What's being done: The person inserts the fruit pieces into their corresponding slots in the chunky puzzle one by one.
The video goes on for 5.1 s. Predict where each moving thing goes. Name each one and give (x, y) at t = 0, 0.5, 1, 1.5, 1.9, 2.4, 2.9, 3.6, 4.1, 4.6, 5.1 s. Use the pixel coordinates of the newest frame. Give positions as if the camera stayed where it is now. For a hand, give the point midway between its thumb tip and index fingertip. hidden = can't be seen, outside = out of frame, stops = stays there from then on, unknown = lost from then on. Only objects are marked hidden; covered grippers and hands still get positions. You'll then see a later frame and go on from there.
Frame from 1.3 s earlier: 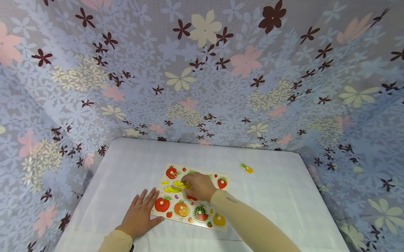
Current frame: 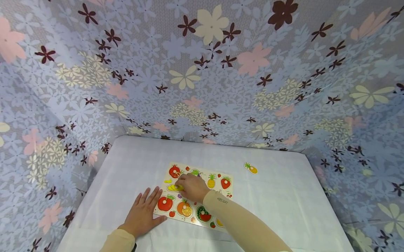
right hand: (183, 188) (182, 188) (184, 186) (197, 180) (215, 178) (233, 177) (245, 173) (253, 170) stops

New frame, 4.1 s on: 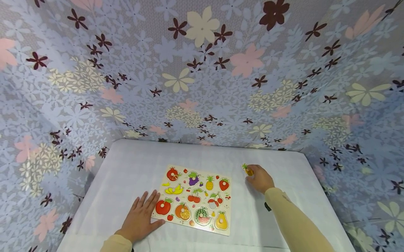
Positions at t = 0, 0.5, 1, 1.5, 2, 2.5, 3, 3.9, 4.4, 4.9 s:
pineapple puzzle piece: (248, 170) (247, 170) (247, 171) (247, 171) (246, 173) (231, 174) (213, 181) (211, 183) stops
right hand: (252, 172) (251, 172) (251, 173) (250, 173) (251, 175) (234, 176) (218, 183) (215, 184) stops

